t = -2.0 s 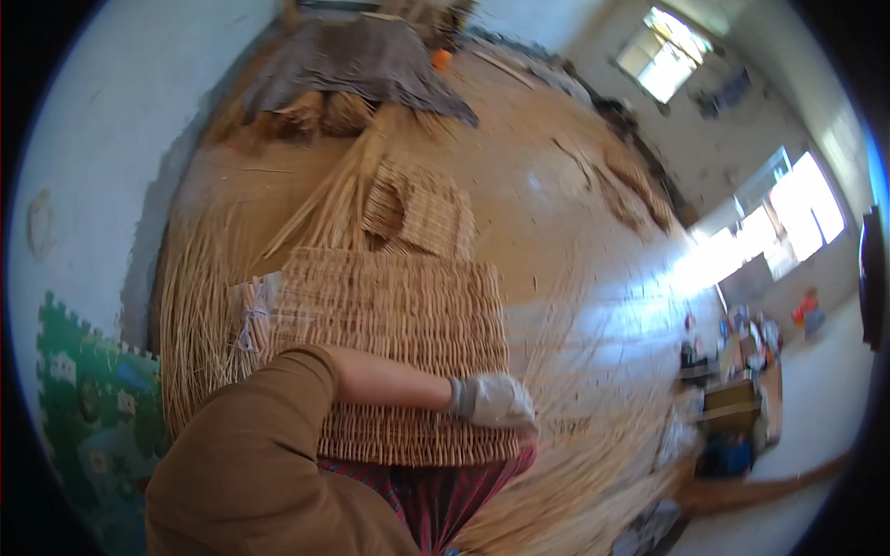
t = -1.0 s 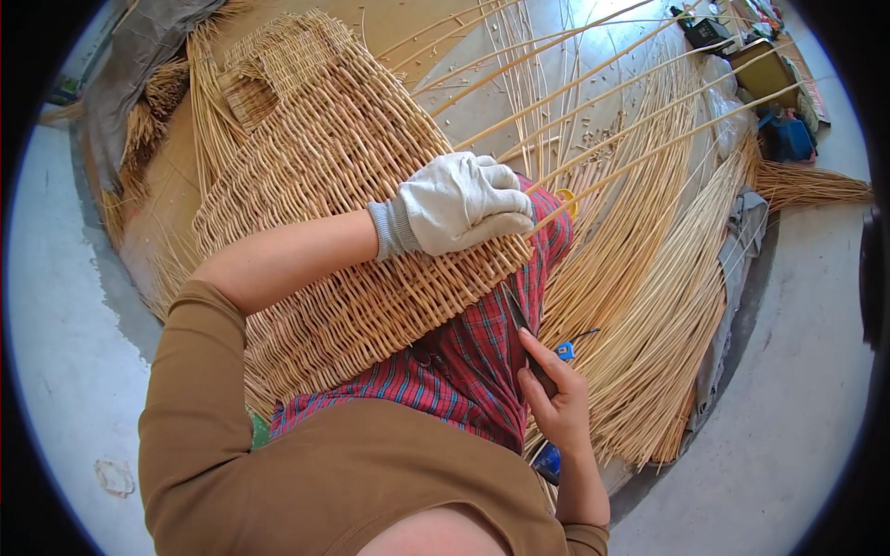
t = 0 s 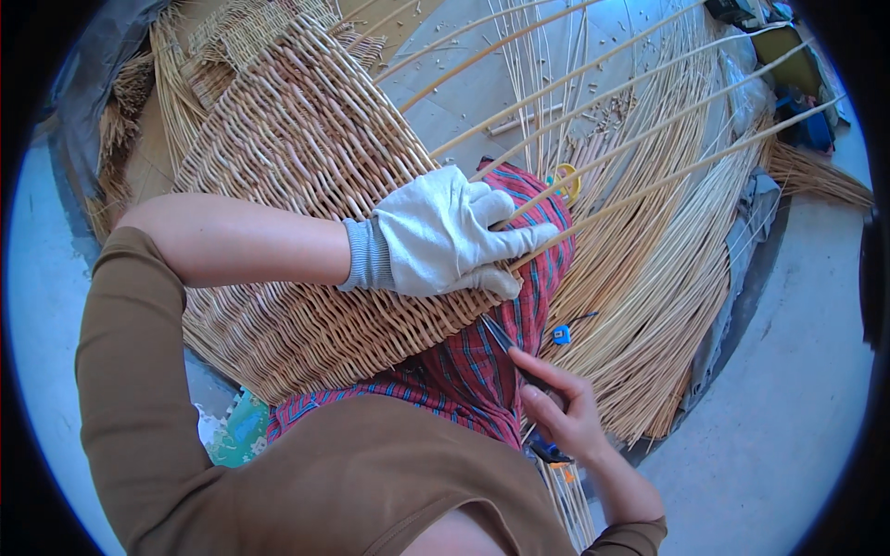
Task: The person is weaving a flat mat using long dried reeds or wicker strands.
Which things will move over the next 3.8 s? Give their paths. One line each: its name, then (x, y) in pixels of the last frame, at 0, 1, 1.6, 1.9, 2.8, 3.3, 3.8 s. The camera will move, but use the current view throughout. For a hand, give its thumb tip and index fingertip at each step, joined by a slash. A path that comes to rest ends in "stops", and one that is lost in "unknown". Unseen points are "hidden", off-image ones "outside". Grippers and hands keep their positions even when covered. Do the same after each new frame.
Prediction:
woven wicker mat: (313, 195) (314, 205) (323, 236) (330, 243) (331, 231) (311, 248) (310, 242)
long wicker reed: hidden hidden hidden hidden (532, 155) (596, 289) (589, 289)
left hand: (502, 295)/(557, 234) (503, 285)/(556, 228) (504, 242)/(533, 211) (504, 207)/(526, 180) (515, 211)/(532, 185) (508, 212)/(522, 183) (504, 207)/(517, 179)
right hand: (523, 390)/(512, 351) (514, 362)/(500, 326) (500, 398)/(478, 316) (543, 336)/(512, 288) (527, 242)/(535, 236) (573, 360)/(562, 343) (572, 325)/(560, 301)

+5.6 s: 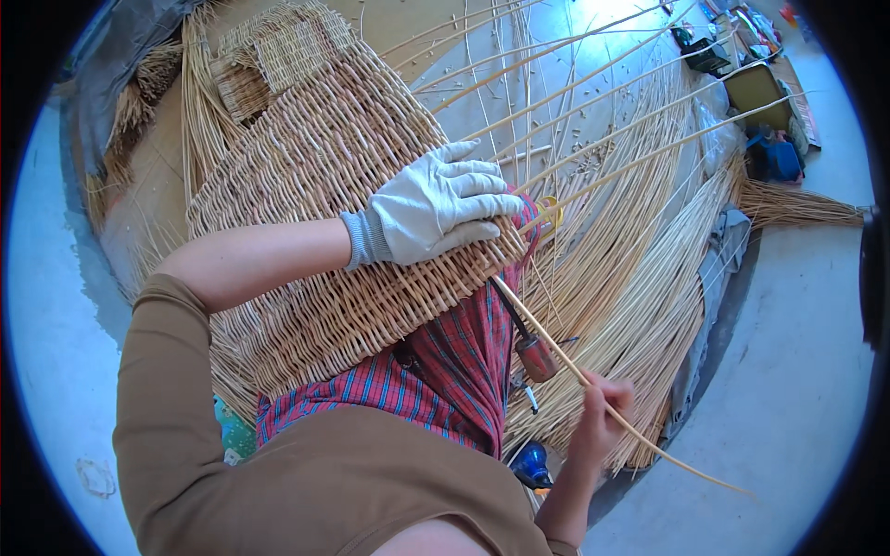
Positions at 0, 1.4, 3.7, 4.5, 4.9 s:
wooden-handled metal awl: (526, 338) (534, 329) (406, 394) (492, 360) (489, 356)
long wicker reed: (601, 400) (574, 357) stops
left hand: (491, 235)/(517, 207) (504, 235)/(528, 209) (458, 273)/(494, 231) (428, 323)/(497, 245) (428, 321)/(495, 244)
right hand: (594, 390)/(598, 393) (514, 358)/(524, 336) (422, 412)/(419, 384) (484, 395)/(493, 357) (486, 390)/(487, 355)

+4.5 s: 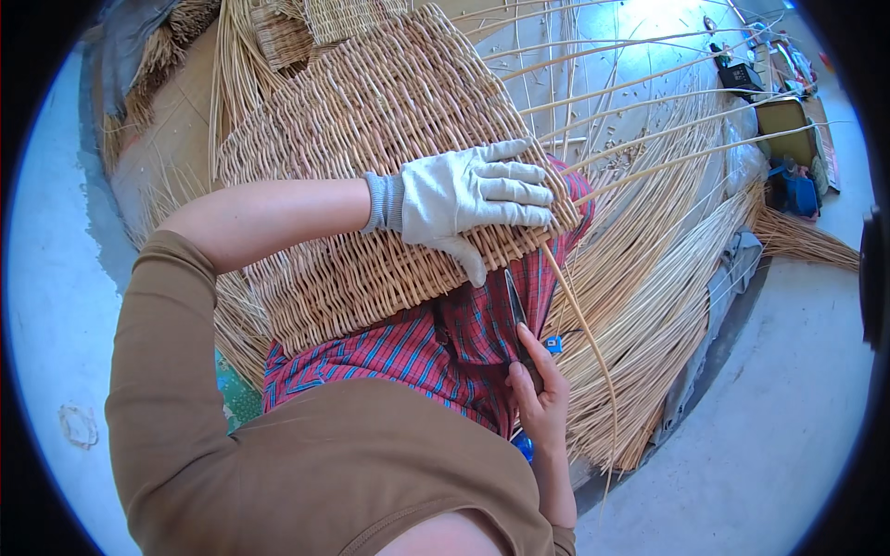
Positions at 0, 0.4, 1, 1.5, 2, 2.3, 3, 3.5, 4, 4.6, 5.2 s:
woven wicker mat: (382, 164) (383, 163) (385, 159) (388, 155) (400, 145) (415, 142) (421, 142) (464, 134) (438, 135) (413, 145) (406, 147)
wooden-handled metal awl: (521, 334) (520, 328) (517, 338) (501, 331) (523, 327) (527, 317) (517, 300) (564, 289) stops
long wicker reed: hidden hidden hidden hidden hidden hidden hidden hidden (626, 299) (614, 368) (620, 389)
left hand: (471, 287)/(553, 217) (471, 284)/(551, 216) (458, 296)/(549, 218) (463, 298)/(552, 209) (465, 291)/(547, 204) (463, 290)/(541, 207) (457, 289)/(543, 204) (489, 256)/(556, 183) (496, 253)/(548, 179) (508, 254)/(556, 175) (509, 259)/(555, 176)
right hand: (510, 368)/(523, 331) (513, 363)/(518, 327) (513, 376)/(517, 339) (488, 358)/(506, 326) (520, 356)/(520, 319) (529, 342)/(522, 305) (515, 341)/(500, 281) (579, 275)/(581, 273) (625, 331)/(619, 327) (599, 343)/(602, 331) (601, 332)/(601, 318)

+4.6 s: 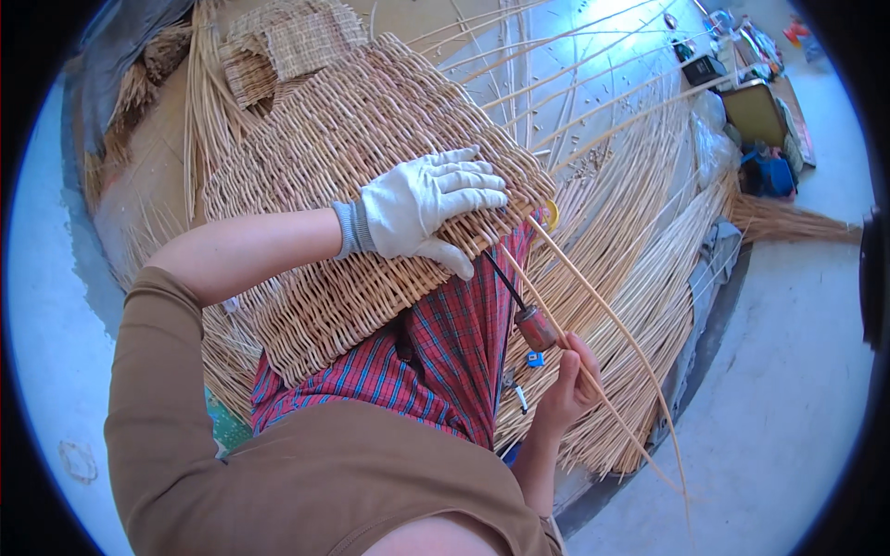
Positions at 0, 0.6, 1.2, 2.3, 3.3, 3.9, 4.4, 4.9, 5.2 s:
woven wicker mat: (362, 181) (356, 183) (353, 173) (355, 186) (358, 192) (374, 179) (391, 169) (406, 165) (400, 166)
wooden-handled metal awl: (523, 309) (523, 309) (523, 309) (530, 296) (477, 343) (482, 336) (489, 326) (480, 319) (474, 322)
long wicker reed: (591, 378) (593, 396) (609, 382) (575, 371) stops
left hand: (463, 278)/(504, 195) (464, 283)/(502, 195) (462, 285)/(501, 197) (468, 284)/(503, 198) (423, 311)/(495, 216) (437, 309)/(501, 220) (451, 332)/(527, 235) (445, 332)/(518, 229) (438, 329)/(523, 222)
right hand: (567, 356)/(569, 344) (564, 346)/(562, 332) (586, 344)/(574, 330) (527, 308)/(536, 297) (478, 381)/(477, 342) (481, 365)/(476, 329) (492, 354)/(478, 311) (471, 345)/(460, 297) (471, 340)/(446, 295)

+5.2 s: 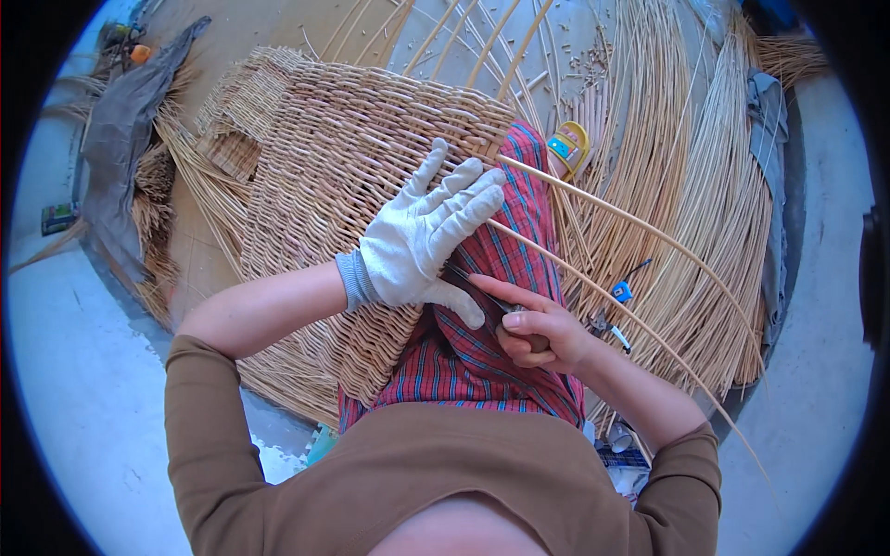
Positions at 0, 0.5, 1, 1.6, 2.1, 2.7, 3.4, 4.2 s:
woven wicker mat: (355, 195) (388, 191) (378, 174) (372, 184) (376, 185) (376, 174) (371, 189) (373, 201)
wooden-handled metal awl: (501, 307) (556, 278) (556, 278) (556, 278) (556, 278) (556, 278) (570, 243) (535, 321)
long wicker reed: hidden hidden (514, 122) (663, 268) (719, 320) (673, 327) (680, 297) (680, 297)
left hand: (470, 324)/(504, 186) (445, 273)/(445, 181) (453, 273)/(446, 196) (463, 259)/(449, 188) (471, 254)/(455, 186) (476, 276)/(476, 195) (478, 276)/(468, 172) (473, 304)/(481, 178)
right hand: (507, 324)/(475, 282) (570, 237)/(553, 232) (566, 218)/(570, 212) (638, 295)/(642, 288) (596, 273)/(614, 278) (593, 264)/(577, 252) (571, 265)/(580, 251) (560, 349)/(545, 309)

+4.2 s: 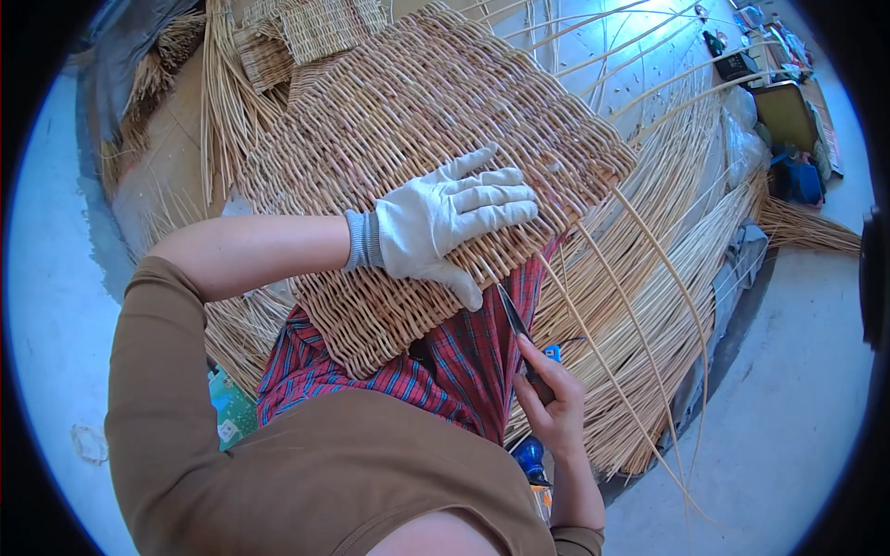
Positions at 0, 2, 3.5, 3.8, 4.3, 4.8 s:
woven wicker mat: (424, 174) (456, 157) (447, 155) (428, 184) (416, 184) (421, 175)
wooden-handled metal awl: (526, 347) (541, 312) (555, 322) stops
long wicker reed: hidden hidden (609, 296) (640, 425) (652, 395) (644, 391)
left hand: (469, 311)/(535, 206) (473, 294)/(526, 210) (471, 246)/(505, 190) (486, 261)/(516, 207) (494, 286)/(528, 183) (504, 298)/(554, 204)
right hand: (518, 380)/(523, 340) (529, 334)/(498, 288) (586, 316)/(580, 307) (581, 367)/(591, 364) (630, 358)/(633, 366) (604, 328)/(583, 314)

